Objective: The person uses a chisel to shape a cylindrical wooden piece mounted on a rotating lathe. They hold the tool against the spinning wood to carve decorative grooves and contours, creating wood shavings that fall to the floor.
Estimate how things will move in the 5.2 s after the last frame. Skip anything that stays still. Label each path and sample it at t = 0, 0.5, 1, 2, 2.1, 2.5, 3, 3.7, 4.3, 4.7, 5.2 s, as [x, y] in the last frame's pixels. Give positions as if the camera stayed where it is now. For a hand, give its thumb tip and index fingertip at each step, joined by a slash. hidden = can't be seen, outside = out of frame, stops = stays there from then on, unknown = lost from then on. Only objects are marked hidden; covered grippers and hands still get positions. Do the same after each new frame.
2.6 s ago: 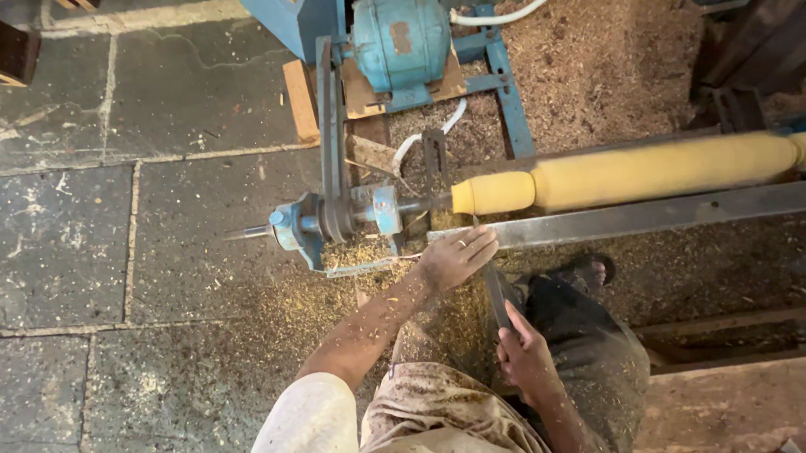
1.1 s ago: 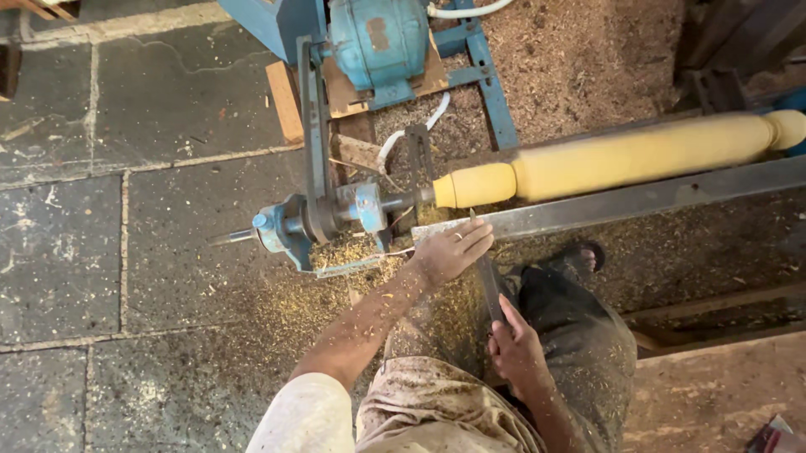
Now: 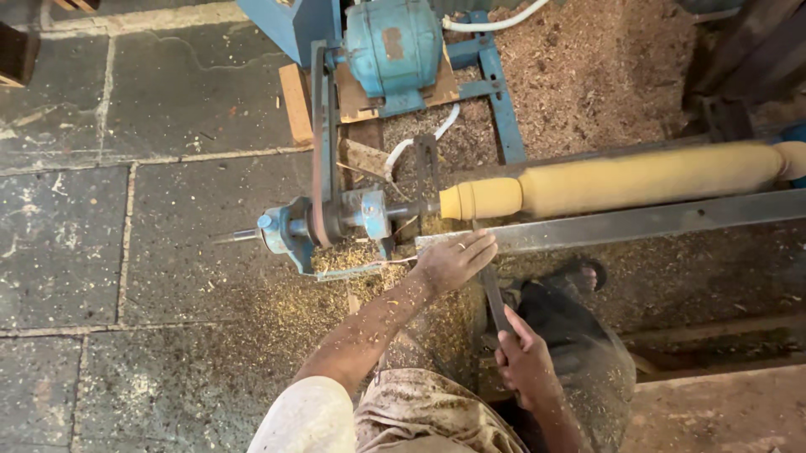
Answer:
long flat steel chisel: [492, 292] [490, 295] [491, 293] [503, 291] [494, 294] [482, 292] [501, 287] [502, 291] [523, 308] [441, 327] [508, 313]
left hand: [476, 262]/[494, 246] [475, 263]/[494, 246] [478, 260]/[494, 245] [480, 260]/[498, 242] [481, 258]/[498, 242] [481, 261]/[498, 245] [481, 259]/[501, 240] [482, 259]/[499, 240] [493, 330]/[525, 309] [466, 358]/[463, 334] [496, 307]/[499, 283]
right hand: [500, 336]/[502, 309] [492, 334]/[494, 305] [495, 334]/[499, 306] [512, 329]/[509, 303] [501, 334]/[503, 308] [475, 329]/[483, 302] [509, 329]/[510, 300] [509, 327]/[508, 300] [516, 337]/[527, 320] [486, 366]/[482, 340] [503, 349]/[492, 351]

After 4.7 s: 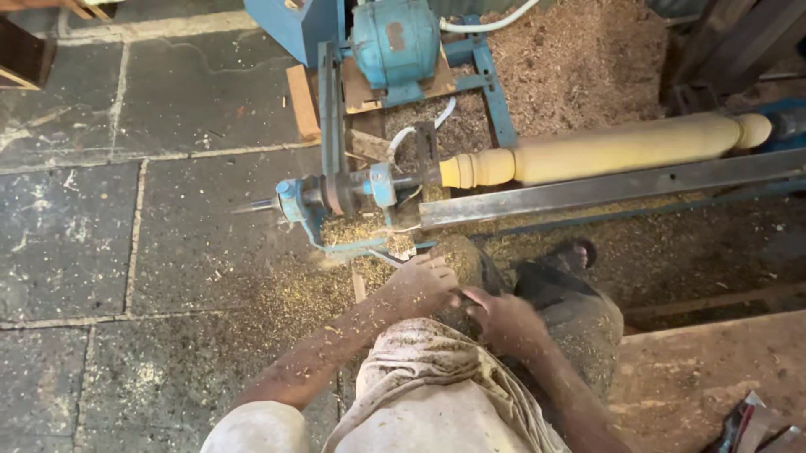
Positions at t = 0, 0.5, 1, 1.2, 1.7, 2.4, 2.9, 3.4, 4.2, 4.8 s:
long flat steel chisel: [435, 282] [494, 270] [488, 251] [491, 250] [496, 248] [504, 240] [485, 254] [491, 253] [500, 246] [506, 238]
left hand: [458, 305]/[455, 287] [483, 256]/[485, 235] [470, 229]/[490, 216] [472, 226]/[490, 213] [470, 226]/[488, 212] [474, 220]/[489, 202] [474, 222]/[489, 213] [472, 225]/[487, 213] [469, 222]/[487, 206] [467, 217]/[487, 200]
right hand: [477, 314]/[472, 294] [491, 301]/[481, 306] [491, 284]/[494, 262] [495, 284]/[496, 264] [504, 281]/[504, 261] [518, 265]/[515, 246] [493, 276]/[494, 272] [494, 284]/[500, 264] [508, 274]/[507, 252] [518, 265]/[518, 241]

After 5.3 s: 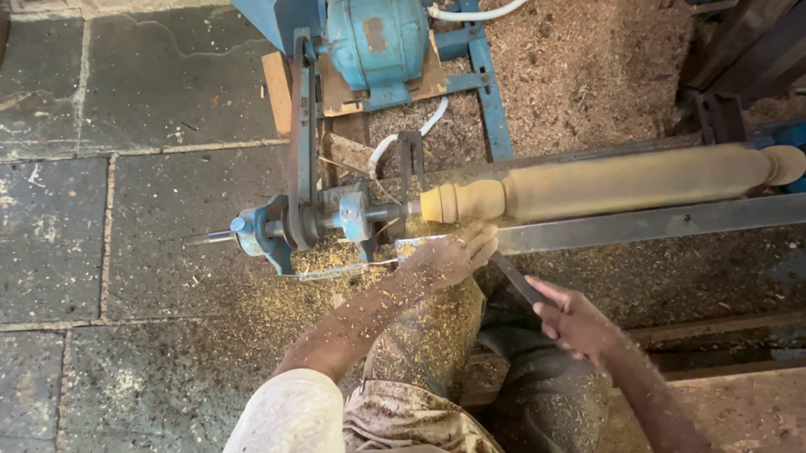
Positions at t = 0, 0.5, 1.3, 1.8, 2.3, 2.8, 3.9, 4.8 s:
long flat steel chisel: [520, 282] [493, 292] [491, 294] [492, 290] [491, 292] [487, 290] [481, 296] [494, 294]
left hand: [467, 258]/[489, 237] [458, 265]/[482, 251] [462, 266]/[480, 250] [460, 266]/[484, 245] [464, 264]/[484, 244] [465, 265]/[485, 245] [476, 263]/[499, 249] [476, 263]/[495, 248]
right hand: [535, 309]/[534, 279] [504, 332]/[503, 302] [497, 331]/[498, 303] [499, 328]/[500, 299] [498, 326]/[500, 298] [492, 329]/[496, 301] [468, 330]/[481, 305] [496, 333]/[501, 305]

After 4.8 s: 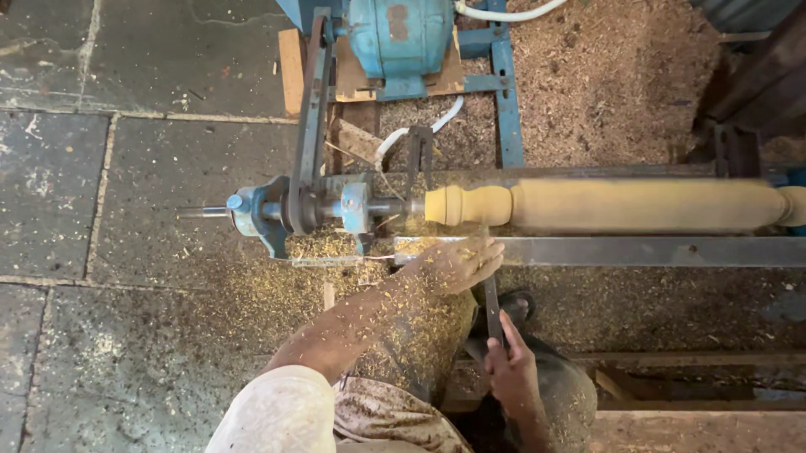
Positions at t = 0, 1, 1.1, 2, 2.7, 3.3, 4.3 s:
long flat steel chisel: [492, 302] [500, 304] [501, 304] [516, 290] [486, 298] [499, 297] [489, 300]
right hand: [490, 342]/[498, 313] [502, 338]/[509, 310] [505, 338]/[511, 307] [529, 320]/[530, 289] [481, 336]/[492, 310] [504, 339]/[511, 312] [486, 338]/[495, 312]

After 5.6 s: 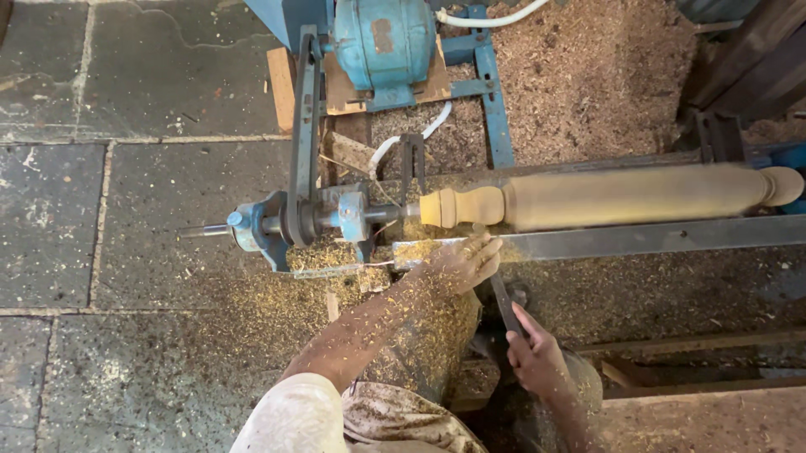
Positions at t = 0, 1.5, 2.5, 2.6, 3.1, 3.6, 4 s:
long flat steel chisel: [504, 302] [547, 335] outside stops
shorter dark steel chisel: hidden hidden outside outside [655, 440] [575, 373] [505, 314]
left hand: [483, 268]/[491, 253] [491, 294]/[513, 275] [315, 274]/[316, 245] [321, 282]/[323, 253] [420, 333]/[403, 299] [607, 360]/[612, 303] [482, 295]/[514, 279]
right hand: [508, 335]/[510, 305] [557, 378]/[567, 351] outside outside [673, 439]/[689, 444] unknown

